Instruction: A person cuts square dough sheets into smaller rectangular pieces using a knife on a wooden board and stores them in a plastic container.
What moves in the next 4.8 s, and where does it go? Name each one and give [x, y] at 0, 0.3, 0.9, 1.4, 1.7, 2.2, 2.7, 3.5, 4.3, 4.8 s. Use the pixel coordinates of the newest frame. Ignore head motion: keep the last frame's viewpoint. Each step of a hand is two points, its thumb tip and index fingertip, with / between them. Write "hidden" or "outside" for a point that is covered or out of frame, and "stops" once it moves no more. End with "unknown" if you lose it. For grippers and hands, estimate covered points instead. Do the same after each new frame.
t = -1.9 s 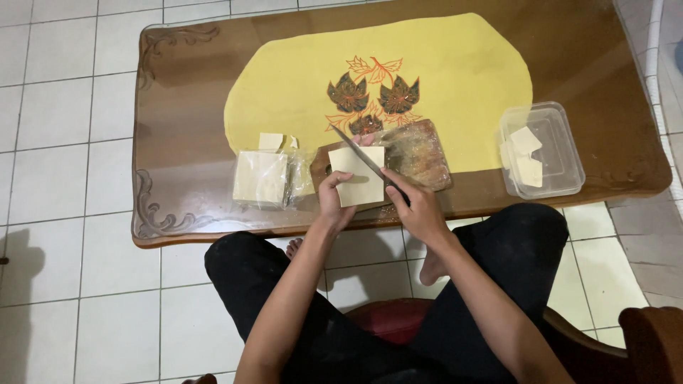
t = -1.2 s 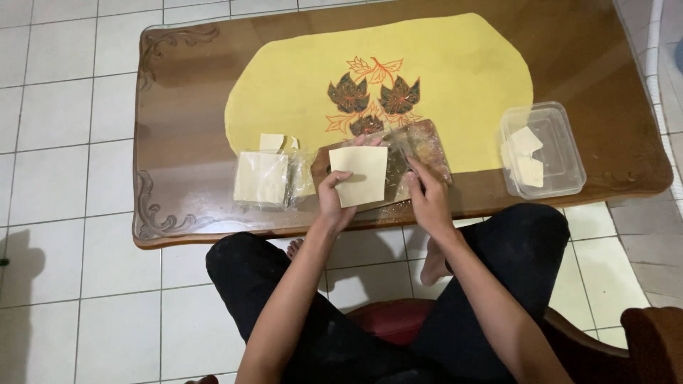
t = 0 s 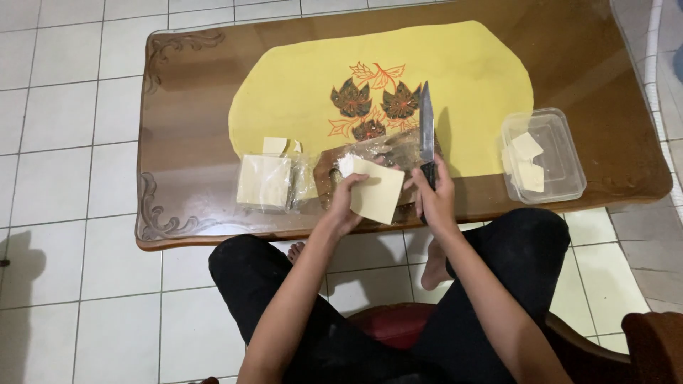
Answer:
black-handled kitchen knife: [427, 147] [424, 153] [439, 151] [424, 158] [427, 153] [438, 159] [428, 149] [392, 169] [364, 177] [382, 174]
square pale dough sheet: [376, 191] [376, 196] [381, 184] [371, 183] [378, 188] [376, 188] [364, 175] stops
left hand: [368, 175]/[378, 173] [363, 167]/[382, 170] [358, 152]/[383, 159] [332, 156]/[364, 141] [358, 176]/[375, 143] [354, 173]/[382, 149] [353, 166]/[373, 142] [361, 177]/[364, 165] [357, 175]/[365, 157] [363, 184]/[368, 169]
right hand: [417, 169]/[432, 152] [408, 181]/[425, 157] [419, 171]/[438, 154] [402, 187]/[425, 163] [403, 188]/[424, 159] [409, 184]/[436, 163] [426, 177]/[430, 156] [400, 193]/[392, 173] [380, 203]/[369, 182] [391, 196]/[386, 175]

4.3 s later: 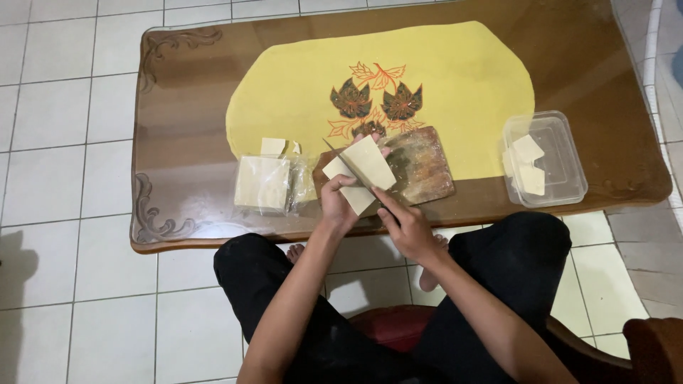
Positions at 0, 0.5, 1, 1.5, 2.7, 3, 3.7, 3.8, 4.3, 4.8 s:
black-handled kitchen knife: [364, 180] [382, 178] [390, 161] [375, 184] [366, 177] [372, 173] [392, 162] [393, 161] [406, 160] [377, 175]
left hand: [356, 178]/[365, 159] [362, 186]/[368, 171] [358, 184]/[363, 169] [356, 188]/[363, 170] [354, 181]/[363, 170] [356, 179]/[363, 168] [356, 167]/[362, 155] [355, 171]/[362, 158] [359, 175]/[364, 168] [336, 159]/[357, 148]
right hand: [380, 207]/[369, 185] [392, 200]/[386, 179] [400, 189]/[394, 167] [383, 203]/[372, 182] [382, 203]/[373, 182] [385, 199]/[379, 179] [402, 190]/[397, 171] [400, 189]/[395, 169] [398, 188]/[410, 166] [371, 219]/[387, 185]

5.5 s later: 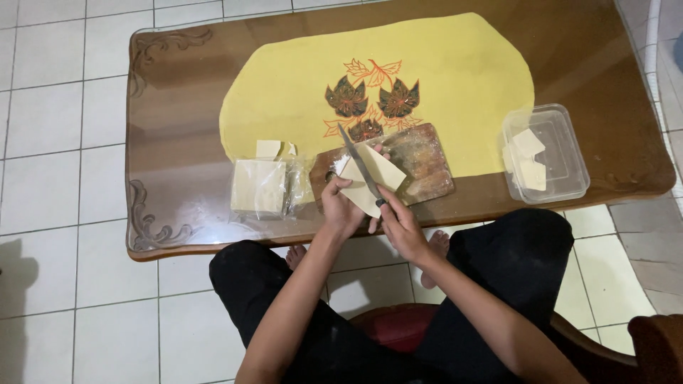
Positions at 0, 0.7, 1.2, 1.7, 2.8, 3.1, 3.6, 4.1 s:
black-handled kitchen knife: [365, 174] [355, 179] [360, 172] [384, 161] [355, 178] [356, 177] [367, 170] [381, 161]
left hand: [355, 179]/[372, 148] [359, 182]/[369, 186] [359, 185]/[370, 172] [361, 186]/[369, 174] [352, 181]/[363, 162] [352, 180]/[365, 159] [355, 175]/[368, 151] [353, 180]/[364, 167]
right hand: [387, 205]/[376, 184] [376, 207]/[367, 187] [380, 197]/[368, 177] [398, 186]/[387, 166] [377, 206]/[364, 186] [378, 201]/[365, 182] [385, 192]/[372, 172] [396, 186]/[386, 166]

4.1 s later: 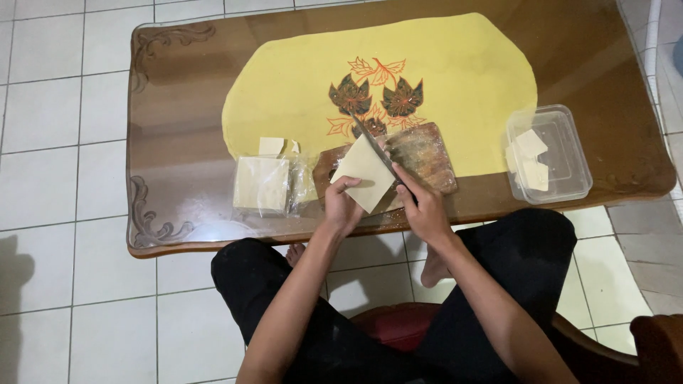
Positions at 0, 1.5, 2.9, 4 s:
black-handled kitchen knife: [386, 161] [356, 185] [377, 174] [362, 183]
left hand: [356, 180]/[368, 167] [345, 171]/[360, 142] [346, 176]/[358, 162] [345, 164]/[359, 143]
right hand: [400, 186]/[391, 166] [380, 210]/[367, 191] [392, 195]/[384, 179] [382, 209]/[369, 191]

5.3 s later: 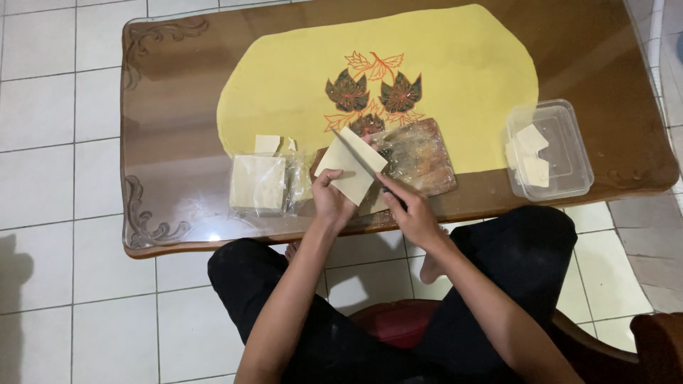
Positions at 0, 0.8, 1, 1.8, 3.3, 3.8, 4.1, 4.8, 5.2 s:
black-handled kitchen knife: [370, 171] [357, 178] [370, 169] [363, 176] [359, 176] [382, 161] [391, 166] [440, 139] [439, 138]
square pale dough sheet: [351, 165] [348, 165] [350, 165] [350, 166] [355, 167] [355, 168] [354, 168] [386, 172] [386, 183]
left hand: [341, 169]/[354, 153] [337, 161]/[355, 141] [338, 170]/[352, 154] [340, 165]/[356, 148] [347, 175]/[360, 162] [347, 175]/[359, 161] [345, 173]/[357, 159] [370, 185]/[377, 155] [389, 189]/[387, 180]
right hand: [383, 191]/[371, 172] [378, 204]/[366, 187] [388, 194]/[377, 177] [381, 200]/[369, 184] [380, 203]/[369, 185] [395, 187]/[387, 167] [390, 189]/[396, 158] [414, 175]/[456, 141] [415, 174]/[451, 137]

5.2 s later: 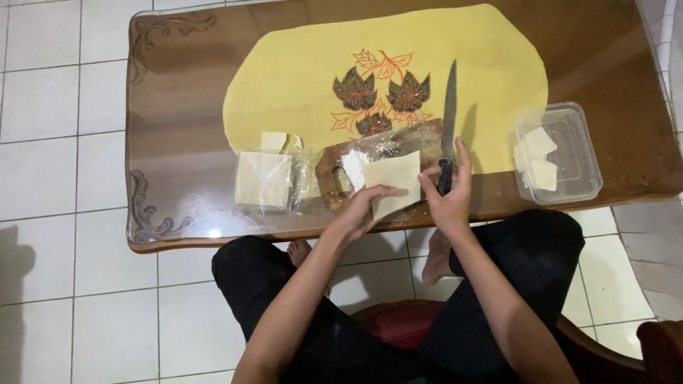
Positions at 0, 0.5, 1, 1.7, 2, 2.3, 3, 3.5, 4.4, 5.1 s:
black-handled kitchen knife: [448, 139] [396, 162] [376, 169] [381, 165] [377, 171] [381, 165] [390, 161] [395, 161] [384, 167] [380, 171]
square pale dough sheet: [393, 183] [355, 161] stops
left hand: [395, 189]/[393, 180] [348, 156]/[355, 155] [347, 156]/[338, 156] [341, 159]/[351, 157] [346, 162]/[339, 163] [344, 152]/[357, 152] [344, 155]/[360, 157] [346, 155]/[364, 158] [343, 155]/[364, 157] [344, 158]/[342, 157]
right hand: [422, 174]/[460, 138] [406, 189]/[400, 165] [394, 195]/[382, 175] [398, 193]/[390, 172] [391, 199]/[380, 178] [397, 191]/[387, 172] [403, 190]/[395, 168] [405, 189]/[397, 166] [398, 193]/[389, 172] [396, 200]/[386, 180]

